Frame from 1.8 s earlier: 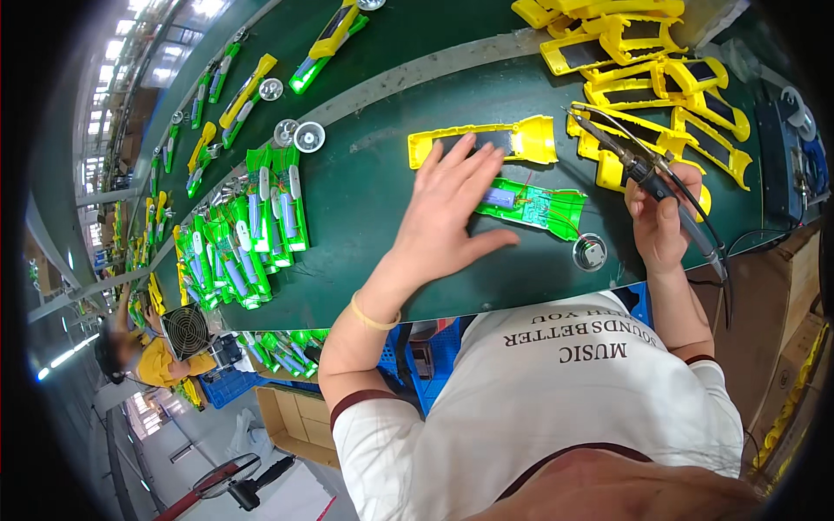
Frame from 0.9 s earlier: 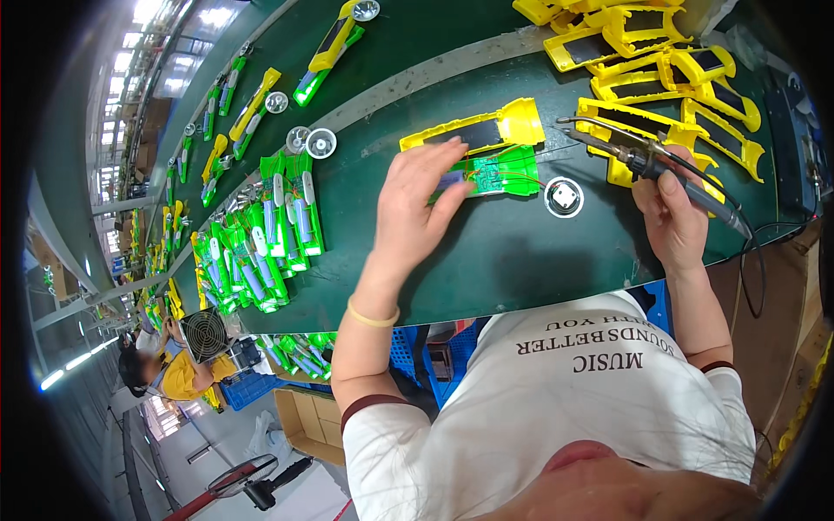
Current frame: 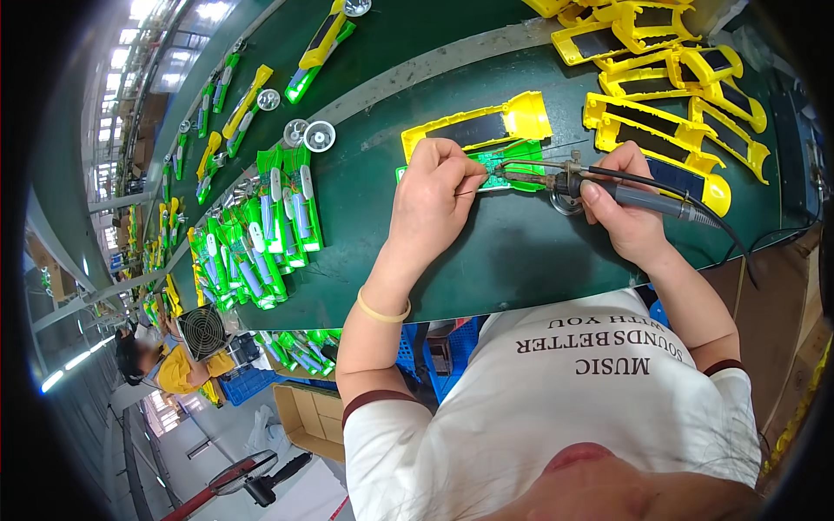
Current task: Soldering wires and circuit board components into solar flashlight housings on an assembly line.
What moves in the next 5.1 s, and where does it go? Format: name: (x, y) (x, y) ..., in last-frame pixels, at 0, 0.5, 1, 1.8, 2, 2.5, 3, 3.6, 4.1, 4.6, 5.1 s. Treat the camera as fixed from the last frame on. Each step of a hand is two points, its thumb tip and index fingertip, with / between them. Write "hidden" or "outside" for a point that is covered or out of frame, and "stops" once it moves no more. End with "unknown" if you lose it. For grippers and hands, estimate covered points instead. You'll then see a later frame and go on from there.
soldering iron: (612, 194) (624, 180) (623, 179) (619, 185) (616, 188) (619, 189) (677, 175) (683, 188) (679, 203) (652, 216) (648, 215)
green flashlight housing with circuit board: (476, 169) (476, 169) (476, 169) (476, 169) (476, 169) (476, 169) (476, 169) (494, 168) (499, 213) (490, 219) (484, 227)
yellow solar panel cover: (476, 128) (476, 128) (476, 128) (476, 128) (476, 128) (476, 128) (476, 128) (476, 128) (523, 176) (519, 184) (514, 184)
left hand: (478, 180)/(474, 172) (477, 179)/(475, 173) (476, 185)/(474, 173) (470, 192)/(483, 182) (466, 194)/(483, 183) (467, 195)/(484, 185) (476, 183)/(487, 168) (501, 151)/(498, 146) (517, 191)/(520, 185) stops
right hand: (581, 188)/(600, 179) (600, 174)/(615, 170) (610, 172)/(624, 167) (606, 181)/(622, 172) (603, 184)/(619, 175) (590, 185)/(608, 177) (681, 169)/(680, 166) (670, 179)/(680, 174) (671, 196)/(681, 184) (633, 213)/(649, 204) (630, 213)/(647, 202)

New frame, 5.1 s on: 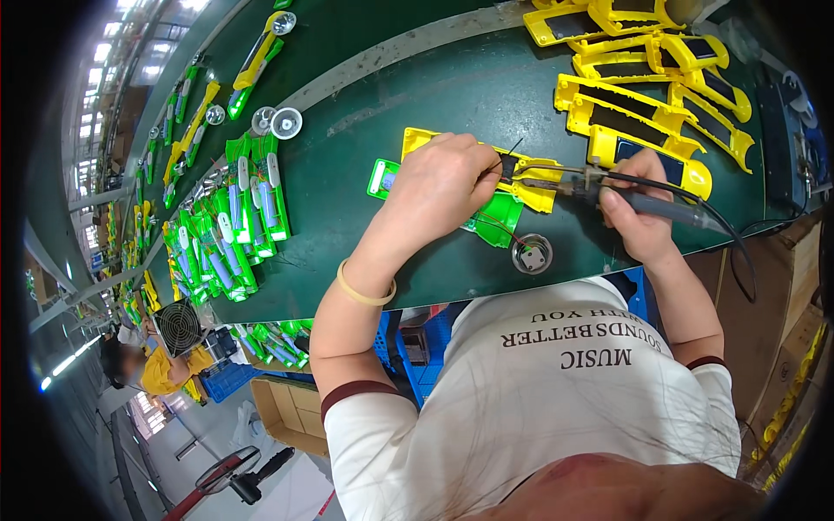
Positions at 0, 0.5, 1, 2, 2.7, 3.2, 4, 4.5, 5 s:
soldering iron: (623, 199) (626, 180) (641, 179) (556, 183) (638, 201) (736, 214) (732, 225) (713, 215) (707, 189)
green flashlight housing with circuit board: (452, 203) (452, 203) (452, 203) (452, 203) (452, 203) (452, 203) (452, 203) (452, 227) (341, 21)
yellow solar panel cover: (485, 167) (485, 167) (485, 167) (485, 167) (485, 167) (485, 167) (477, 174) (481, 212) (336, 5)
yellow solar panel cover: (649, 160) (649, 160) (649, 160) (649, 160) (649, 160) (649, 160) (649, 160) (649, 160) (601, 127)
yellow solar panel cover: (622, 100) (622, 100) (622, 100) (622, 100) (622, 100) (622, 100) (622, 100) (622, 100) (601, 94)
left hand: (491, 175)/(486, 171) (491, 173)/(487, 172) (504, 180)/(496, 172) (426, 160)/(429, 155) (431, 160)/(431, 155) (415, 166)/(413, 162) (421, 158)/(419, 151) (432, 219)/(450, 179) (337, 45)/(309, 21)
right hand: (604, 196)/(623, 186) (619, 175)/(629, 160) (637, 180)/(646, 164) (528, 181)/(551, 169) (640, 197)/(646, 180) (752, 262)/(750, 213) (746, 287)/(744, 217) (726, 260)/(725, 195) (728, 234)/(722, 179)

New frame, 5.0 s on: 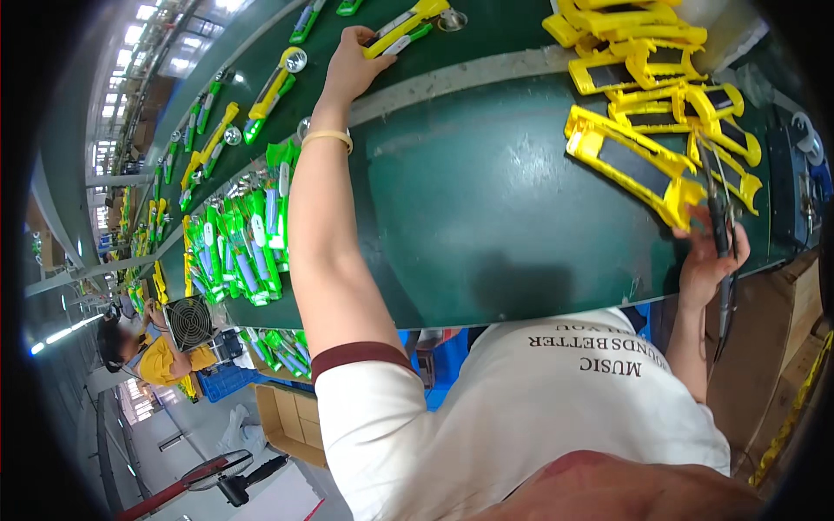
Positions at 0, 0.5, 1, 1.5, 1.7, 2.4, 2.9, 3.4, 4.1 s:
soldering iron: (719, 228) (730, 231) (727, 223) (715, 228) (710, 232) (678, 258) (643, 279) (632, 276) (646, 273)
green flashlight housing with circuit board: (404, 40) (377, 61) stops
yellow solar panel cover: (404, 25) (389, 34) stops
green flashlight housing with circuit board: (349, 5) (349, 5) (371, 15) (582, 251) (561, 254) (528, 241) stops
yellow solar panel cover: (632, 169) (631, 180) (629, 167) (608, 206) (586, 215) (524, 192) stops
yellow solar panel cover: (635, 139) (631, 150) (625, 144) (613, 138) stops
left hand: (395, 62)/(370, 35) outside (363, 72)/(358, 38) (539, 258)/(559, 225) (518, 259)/(538, 230) (498, 254)/(500, 213) (525, 249)/(528, 242) (521, 248)/(524, 240) (500, 248)/(490, 225)
right hand: (736, 268)/(734, 219) (747, 272)/(736, 225) (746, 260)/(734, 215) (748, 250)/(720, 195) (737, 257)/(716, 209) (682, 264)/(680, 243) (628, 276)/(647, 263) (610, 275)/(634, 265) (631, 270)/(647, 258)

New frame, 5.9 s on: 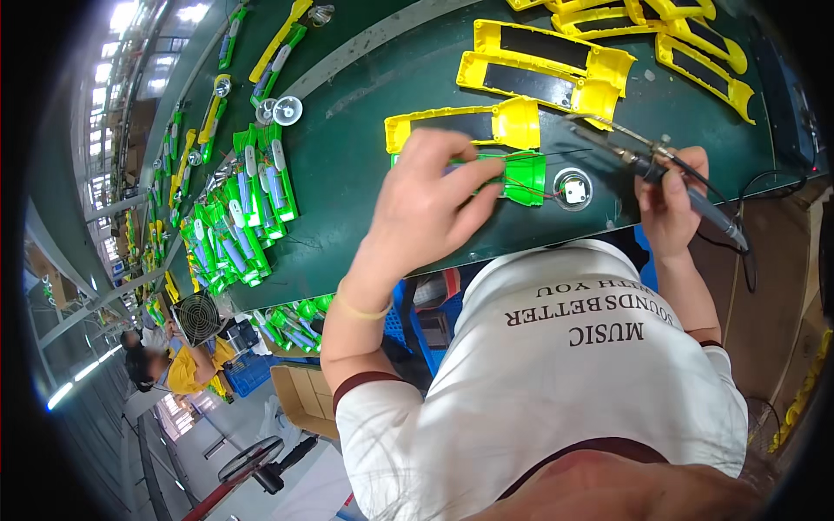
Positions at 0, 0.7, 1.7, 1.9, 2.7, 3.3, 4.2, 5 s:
soldering iron: (665, 180) (679, 165) (673, 166) (661, 170) (604, 150) (595, 130) (615, 157) (558, 164)
green flashlight housing with circuit board: (476, 177) (455, 175) (463, 177) (443, 171) (447, 185) (447, 185) (476, 204) (465, 191)
yellow solar panel cover: (461, 126) (461, 126) (461, 126) (461, 126) (460, 142) (472, 146) (496, 151) (481, 151)
left hand: (492, 190)/(503, 169) (487, 169)/(494, 157) (499, 166)/(503, 160) (465, 144)/(466, 136) (469, 149)/(470, 144) (483, 159)/(484, 154) (439, 169)/(435, 154) (435, 154)/(437, 146)
right hand: (664, 174)/(665, 166) (693, 164)/(687, 157) (687, 166)/(681, 158) (670, 165)/(668, 158) (578, 152)/(601, 139) (567, 127)/(574, 106) (602, 157)/(614, 136) (529, 167)/(554, 153)

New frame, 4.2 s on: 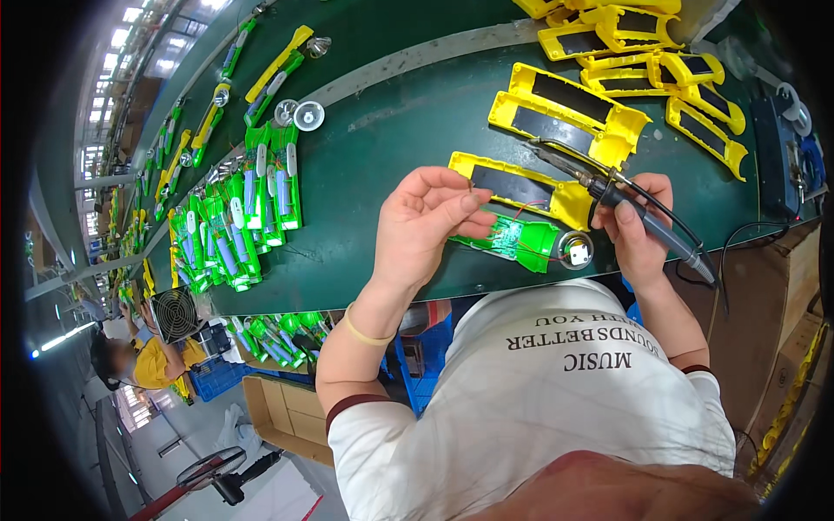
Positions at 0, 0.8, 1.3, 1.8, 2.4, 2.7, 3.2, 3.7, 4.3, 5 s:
soldering iron: (625, 206) (573, 208) (631, 208) (635, 201) (625, 205) (656, 239) (641, 236) (662, 230) (670, 217) (672, 222)
green flashlight housing with circuit board: (495, 237) (486, 223) stops
yellow solar panel cover: (521, 189) (504, 187) (524, 189) stops
left hand: (469, 199)/(466, 184) (457, 183)/(460, 176) (457, 184)/(458, 178) (457, 184)/(459, 177) (527, 209)/(526, 203) (528, 201)/(525, 198) (527, 202)/(525, 198) (525, 194)/(522, 191) (523, 183)/(518, 168) (523, 181)/(518, 168)
right hand: (616, 206)/(626, 187) (548, 208)/(570, 197) (629, 208)/(634, 192) (630, 200)/(635, 187) (619, 208)/(627, 192) (647, 236)/(654, 221) (627, 231)/(637, 223) (654, 222)/(662, 211) (662, 211)/(668, 199) (666, 215)/(669, 201)

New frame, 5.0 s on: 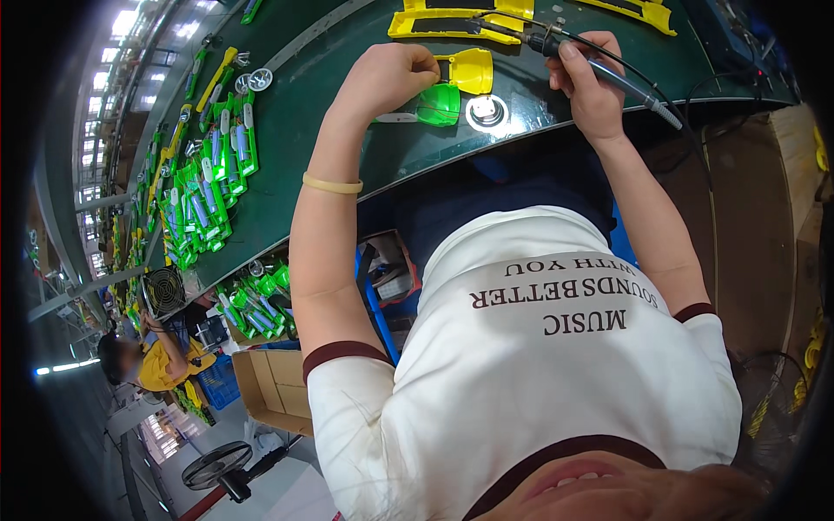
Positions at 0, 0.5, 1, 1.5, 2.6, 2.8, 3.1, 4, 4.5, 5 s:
soldering iron: (580, 59) (588, 74) (589, 52) (531, 46) (506, 54) (518, 58) (568, 66) (543, 24) (538, 51) (537, 59)
green flashlight housing with circuit board: (401, 104) (401, 104) (403, 136) (303, 18) (282, 29) stops
yellow solar panel cover: (430, 70) (430, 70) (425, 113) outside (286, 11) stops
yellow solar panel cover: (452, 26) (452, 26) (452, 26) (447, 33) (424, 74) (430, 68) (444, 66) (427, 44) stops
green flashlight housing with circuit board: hidden hidden (243, 5) (243, 5) (426, 124) (430, 122) (441, 107) (421, 75) stops
left hand: (431, 76)/(427, 71) (417, 55)/(412, 54) (379, 145)/(381, 102) (304, 5)/outside (409, 140)/(400, 102) (411, 138)/(402, 97) (418, 125)/(399, 79) (422, 75)/(422, 58) (420, 78)/(418, 69) (420, 79)/(418, 67)
right hand: (564, 48)/(570, 43) (574, 61)/(580, 58) (595, 46)/(588, 42) (561, 43)/(536, 37) (498, 43)/(485, 46) (516, 51)/(498, 50) (557, 46)/(530, 44) (543, 10)/(540, 20) (522, 43)/(543, 43) (520, 55)/(538, 50)

